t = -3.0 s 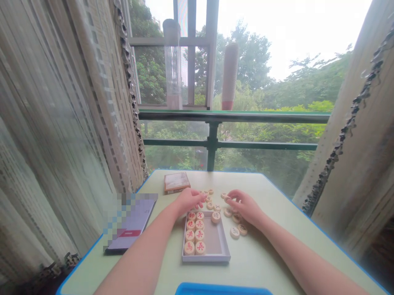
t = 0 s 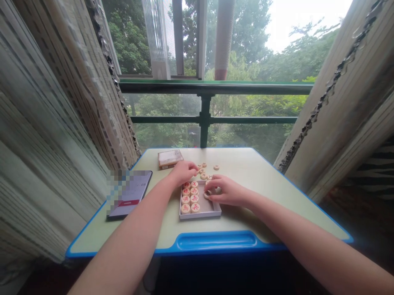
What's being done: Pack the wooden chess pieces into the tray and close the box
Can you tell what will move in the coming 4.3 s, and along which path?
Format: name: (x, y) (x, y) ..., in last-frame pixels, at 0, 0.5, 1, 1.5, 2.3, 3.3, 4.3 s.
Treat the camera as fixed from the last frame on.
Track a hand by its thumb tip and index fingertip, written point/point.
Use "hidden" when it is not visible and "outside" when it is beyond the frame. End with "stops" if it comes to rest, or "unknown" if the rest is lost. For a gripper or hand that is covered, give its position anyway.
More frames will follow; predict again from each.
right hand: (209, 197)/(205, 193) (210, 195)/(206, 193) (209, 194)/(205, 193) (210, 195)/(205, 193) (210, 183)/(208, 184) (231, 171)/(225, 172) (221, 179)/(220, 179)

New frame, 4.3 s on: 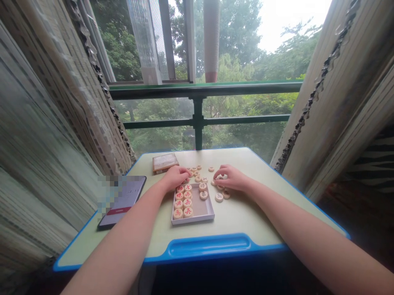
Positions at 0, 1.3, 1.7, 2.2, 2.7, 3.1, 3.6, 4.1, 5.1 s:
round wooden chess piece: (214, 183) (214, 183) (214, 183) (212, 180) (202, 187) (202, 190) (202, 192) stops
right hand: (215, 182)/(214, 181) (219, 176)/(215, 176) (220, 174)/(217, 176) (211, 180)/(214, 179) (206, 192)/(200, 186) (204, 197)/(199, 191) (204, 195)/(199, 190) (204, 197)/(201, 194) (223, 182)/(226, 184)

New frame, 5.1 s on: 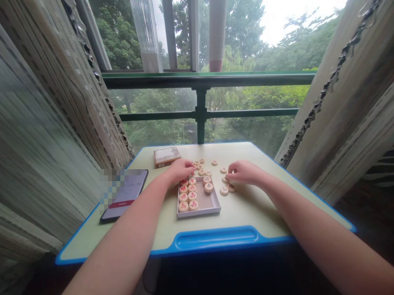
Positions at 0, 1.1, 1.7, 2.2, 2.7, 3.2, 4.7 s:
round wooden chess piece: hidden hidden hidden hidden (202, 160) (210, 161) (206, 197)
left hand: (196, 170)/(196, 171) (196, 168)/(199, 165) (192, 167)/(199, 166) (196, 169)/(198, 169) (203, 159)/(199, 158) (210, 160)/(208, 159) (191, 142)/(190, 153)
right hand: (229, 176)/(231, 178) (217, 172)/(209, 173) (217, 172)/(209, 174) (216, 173)/(210, 174) (217, 168)/(212, 157) (216, 166)/(213, 157) (209, 200)/(205, 197)

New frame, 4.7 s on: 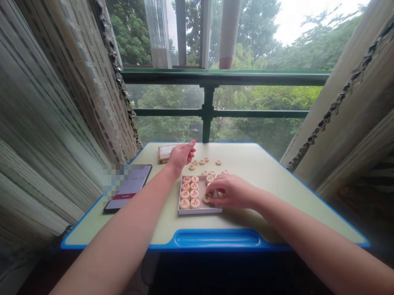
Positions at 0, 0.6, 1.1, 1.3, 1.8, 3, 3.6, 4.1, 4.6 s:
left hand: (196, 139)/(194, 150) (196, 142)/(194, 151) (198, 150)/(195, 157) (194, 155)/(190, 162) (188, 157)/(188, 153) (193, 163)/(197, 156) (193, 163)/(195, 156) (196, 167)/(202, 163) (199, 167)/(206, 164)
right hand: (211, 200)/(207, 196) (211, 199)/(208, 198) (210, 198)/(208, 197) (211, 198)/(207, 195) (214, 198)/(210, 198) (226, 163)/(223, 164) (229, 172)/(221, 171) (228, 172)/(221, 167) (223, 174)/(218, 172)

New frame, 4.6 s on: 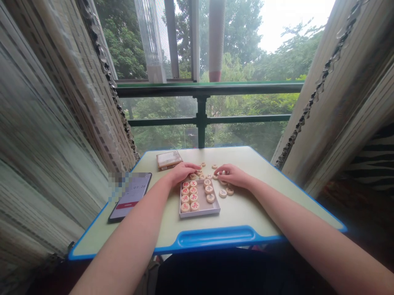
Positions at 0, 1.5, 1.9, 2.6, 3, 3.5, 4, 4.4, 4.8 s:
round wooden chess piece: (223, 193) (223, 193) (223, 193) (223, 193) (223, 193) (223, 193) (223, 193) (219, 186) (218, 185)
left hand: (196, 173)/(202, 169) (201, 177)/(200, 178) (199, 178)/(203, 178) (199, 178)/(197, 177) (196, 175)/(195, 174) (187, 179)/(194, 173) (192, 176)/(195, 172) stops
right hand: (218, 177)/(214, 176) (219, 175)/(214, 175) (218, 174)/(214, 175) (220, 174)/(215, 175) (220, 177)/(215, 176) (225, 189)/(216, 171) (220, 181)/(217, 170) (219, 189)/(217, 184) (221, 189)/(216, 186)

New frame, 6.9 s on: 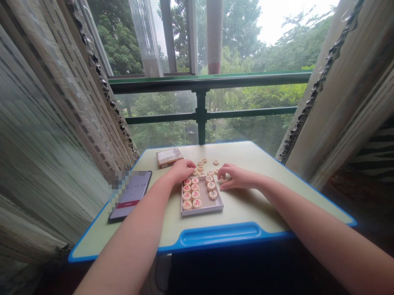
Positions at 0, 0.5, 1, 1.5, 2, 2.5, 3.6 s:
round wooden chess piece: (222, 181) (221, 183) (211, 189) (213, 200) (208, 202) stops
round wooden chess piece: hidden hidden hidden hidden (231, 185) (232, 185) (209, 181)
left hand: (193, 171)/(196, 169) (191, 169)/(193, 169) (190, 169)/(193, 169) (190, 170)/(193, 169) (191, 170)/(193, 169) (191, 169)/(194, 170) (204, 169)/(202, 174)
right hand: (219, 189)/(219, 181) (221, 190)/(218, 182) (214, 192)/(211, 189) (218, 190)/(212, 193) (227, 174)/(222, 176) (236, 186)/(231, 183) (215, 188)/(210, 182)

